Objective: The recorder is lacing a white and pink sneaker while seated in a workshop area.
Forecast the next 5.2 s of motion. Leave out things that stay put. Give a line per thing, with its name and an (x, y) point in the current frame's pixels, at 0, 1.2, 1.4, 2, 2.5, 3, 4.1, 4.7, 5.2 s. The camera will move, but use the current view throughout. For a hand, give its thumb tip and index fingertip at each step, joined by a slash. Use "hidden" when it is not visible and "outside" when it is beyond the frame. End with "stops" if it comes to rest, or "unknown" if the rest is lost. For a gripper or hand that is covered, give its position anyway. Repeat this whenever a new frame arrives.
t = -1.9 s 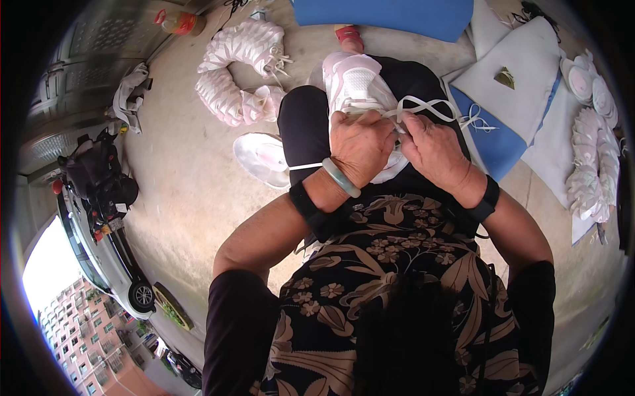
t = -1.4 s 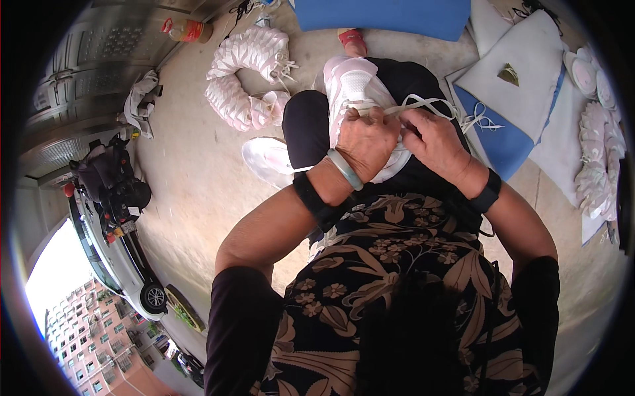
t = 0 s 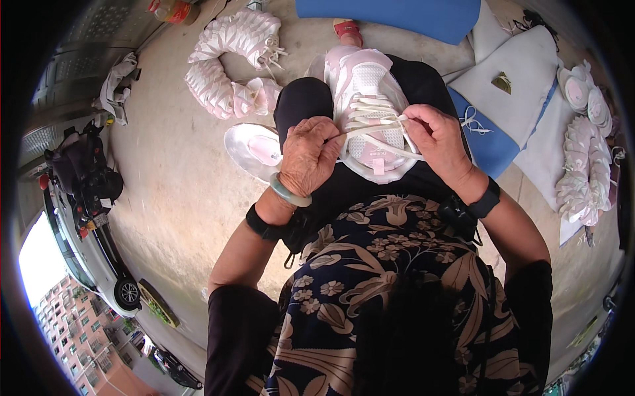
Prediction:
left hand: (340, 138)/(337, 135) (324, 169)/(319, 176) (321, 153)/(318, 160) (308, 141)/(307, 142) (386, 223)/(399, 216) (379, 219)/(389, 216) (256, 161)/(256, 157) (230, 162)/(225, 173) (287, 140)/(294, 146)
right hand: (408, 123)/(409, 118) (409, 150)/(412, 130) (419, 156)/(423, 144) (431, 141)/(437, 144) (393, 133)/(397, 121) (379, 125)/(379, 122) (501, 171)/(499, 161) (504, 163)/(500, 159) (446, 130)/(443, 143)

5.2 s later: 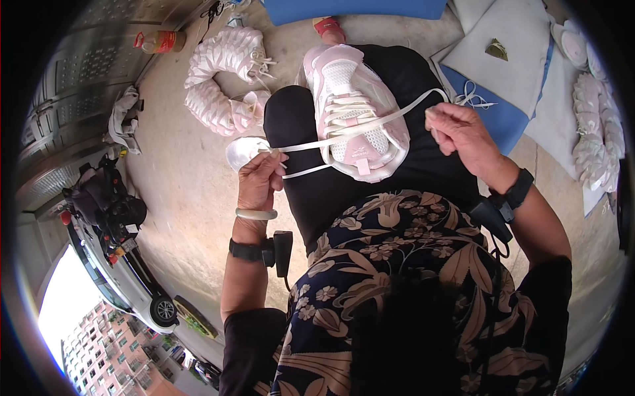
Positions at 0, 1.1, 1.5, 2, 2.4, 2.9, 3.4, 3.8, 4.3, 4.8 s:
left hand: (275, 152)/(283, 156) (306, 148)/(316, 142) (313, 149)/(319, 156) (318, 145)/(324, 149) (323, 136)/(327, 144) stops
right hand: (430, 113)/(430, 128) (407, 124)/(408, 124) (402, 130)/(402, 125) (404, 131)/(403, 127) (407, 129)/(405, 126) (407, 124)/(416, 128) (409, 123)/(414, 120) (407, 120)/(404, 119) (398, 126)/(410, 129) (368, 147)/(373, 147)

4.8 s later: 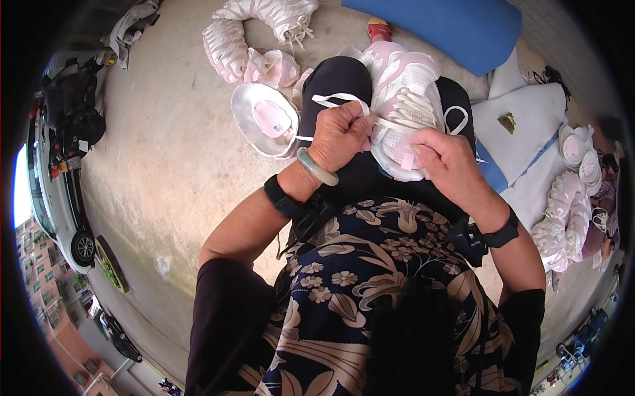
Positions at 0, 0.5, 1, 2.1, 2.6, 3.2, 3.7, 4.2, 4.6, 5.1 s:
white shoelace: (405, 116) (401, 112) (399, 114) (400, 123) (407, 126) (413, 117) (416, 105) (416, 109) (415, 118) (405, 126)
left hand: (373, 118)/(372, 129) (380, 125)/(372, 130) (376, 123)/(371, 131) (356, 93)/(360, 97) (372, 118)/(369, 124) (424, 150)/(426, 145) (422, 132)/(423, 132) (423, 137)/(423, 141) (387, 156)/(389, 161) (294, 155)/(296, 155)
right hand: (419, 146)/(422, 148) (399, 135)/(392, 138) (392, 130)/(387, 133) (422, 159)/(425, 159) (480, 197)/(484, 198) (436, 157)/(445, 143) (443, 137)/(446, 132) (442, 148)/(444, 142) (438, 152)/(449, 134) (436, 153)/(450, 132)

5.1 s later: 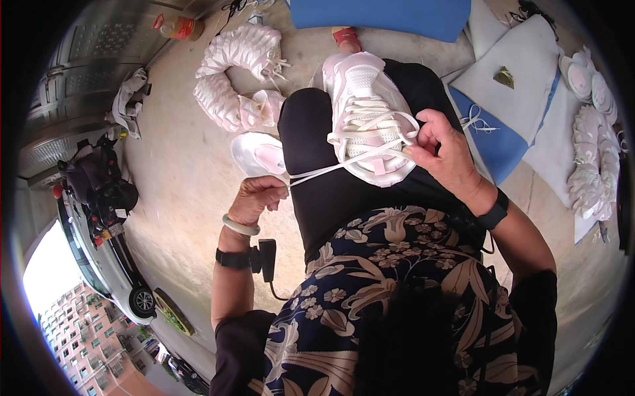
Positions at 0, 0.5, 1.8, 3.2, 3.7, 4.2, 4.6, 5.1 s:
white and pink sneaker upper: (370, 119) (371, 121) (370, 122) (396, 114) (381, 123) (343, 116) (333, 117) hidden
white shoelace: (370, 134) (371, 138) (367, 133) (414, 132) (400, 127) (346, 114) (334, 116) (381, 91)
white and pink sneaker upper: (260, 155) (260, 155) (260, 155) (275, 158) (226, 133) (256, 114) (257, 124) (338, 124)
left hand: (284, 193)/(286, 192) (283, 176)/(289, 181) (313, 124)/(313, 125) (270, 178)/(268, 184) (202, 150)/(204, 156) (228, 140)/(233, 136) (259, 175)/(267, 163) (376, 194)/(369, 171)
right hand: (411, 149)/(417, 122) (413, 126)/(416, 123) (407, 119)/(411, 123) (442, 116)/(436, 116) (417, 135)/(414, 103) (373, 107)/(379, 93) (361, 110)/(371, 97) (385, 110)/(375, 96)

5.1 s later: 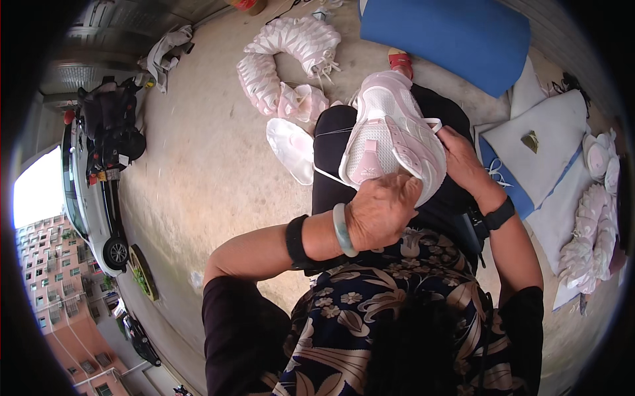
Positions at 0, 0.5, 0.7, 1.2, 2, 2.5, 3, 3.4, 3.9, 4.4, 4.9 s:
white and pink sneaker upper: (393, 141) (390, 131) (389, 129) (392, 134) (396, 135) (402, 132) (404, 127) (394, 129) (395, 140) (410, 146) (410, 146)
left hand: (408, 213)/(411, 191) (408, 212)/(413, 196) (379, 173)/(386, 163) (349, 140)/(346, 133) (383, 85)/(386, 89) (365, 171)/(354, 139) (378, 134)/(370, 118) (362, 125)/(358, 113) (365, 145)/(358, 130) (388, 154)/(377, 129) (382, 176)/(365, 153)
right hand: (433, 141)/(427, 126) (418, 187)/(439, 135) (417, 180)/(438, 130) (422, 179)/(444, 133) (426, 199)/(439, 149) (424, 193)/(442, 142) (434, 168)/(445, 137) (419, 155)/(427, 149) (413, 178)/(425, 158) (430, 188)/(443, 166) (433, 188)/(442, 160)

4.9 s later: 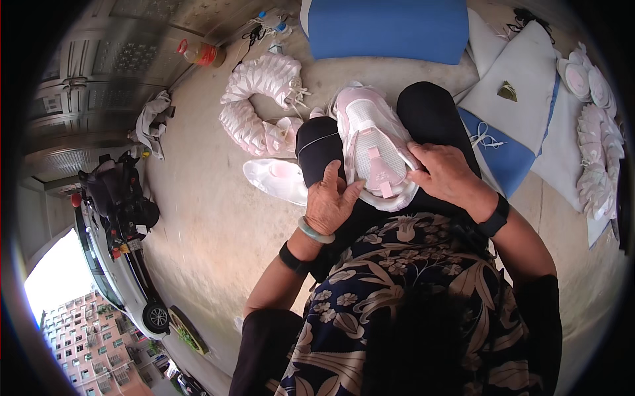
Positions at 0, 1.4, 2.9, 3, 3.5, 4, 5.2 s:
white and pink sneaker upper: (375, 147) (368, 146) (371, 155) (376, 151) (364, 132) stops
white shoelace: hidden hidden (474, 93) (482, 74) (410, 142) (415, 151) (436, 158)
left hand: (361, 181)/(341, 166) (354, 189)/(348, 190) (358, 202)/(347, 195) (366, 202)/(352, 193) (403, 144)/(399, 89) (345, 172)/(348, 172) (347, 232)/(350, 215)
right hand: (412, 175)/(412, 147) (404, 179)/(397, 145) (488, 101)/(480, 92) (498, 84)/(490, 74) (410, 134)/(406, 123) (512, 124)/(506, 118) (552, 132)/(542, 123)

